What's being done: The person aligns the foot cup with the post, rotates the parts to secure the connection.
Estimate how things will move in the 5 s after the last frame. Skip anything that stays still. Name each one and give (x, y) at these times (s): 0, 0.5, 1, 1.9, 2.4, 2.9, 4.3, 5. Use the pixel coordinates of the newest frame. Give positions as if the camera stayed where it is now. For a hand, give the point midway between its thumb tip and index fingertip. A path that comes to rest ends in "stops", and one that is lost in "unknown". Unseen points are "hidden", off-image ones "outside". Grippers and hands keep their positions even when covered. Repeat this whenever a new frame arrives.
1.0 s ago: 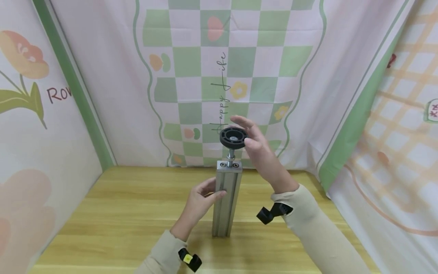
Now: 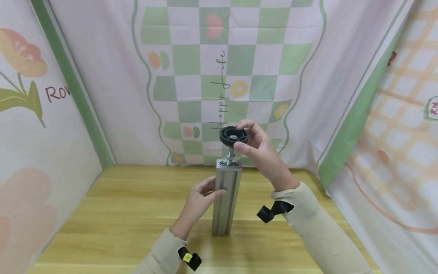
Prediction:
right hand: (245, 136) (245, 125) (244, 130) (242, 133) (245, 128) (247, 137) (249, 135) (247, 124)

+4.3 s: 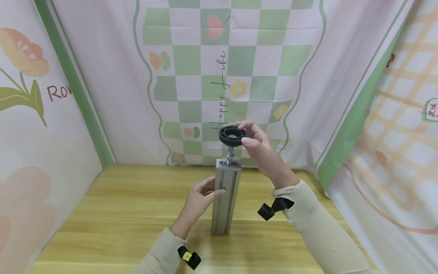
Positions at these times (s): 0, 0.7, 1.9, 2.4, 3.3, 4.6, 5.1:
right hand: (249, 135) (247, 123) (244, 129) stops

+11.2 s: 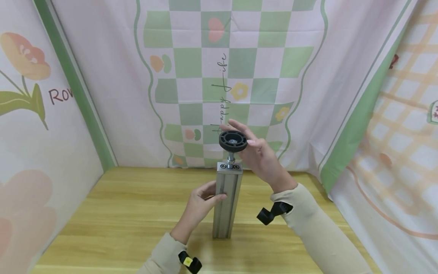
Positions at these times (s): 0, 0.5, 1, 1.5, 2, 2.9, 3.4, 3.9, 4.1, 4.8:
right hand: (245, 130) (247, 135) (245, 140) (247, 130) (248, 136) (247, 131) (246, 136) (248, 142) (247, 141) (246, 131)

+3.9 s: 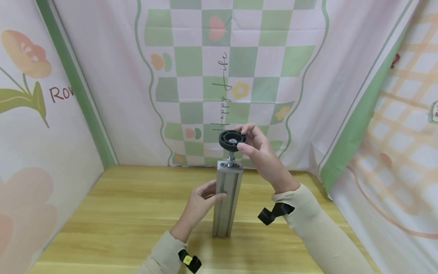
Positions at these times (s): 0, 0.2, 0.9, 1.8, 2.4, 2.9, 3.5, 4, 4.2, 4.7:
right hand: (249, 140) (247, 140) (246, 130) (247, 141) (246, 131) (247, 137) (245, 130) (245, 133) (246, 137) (245, 140)

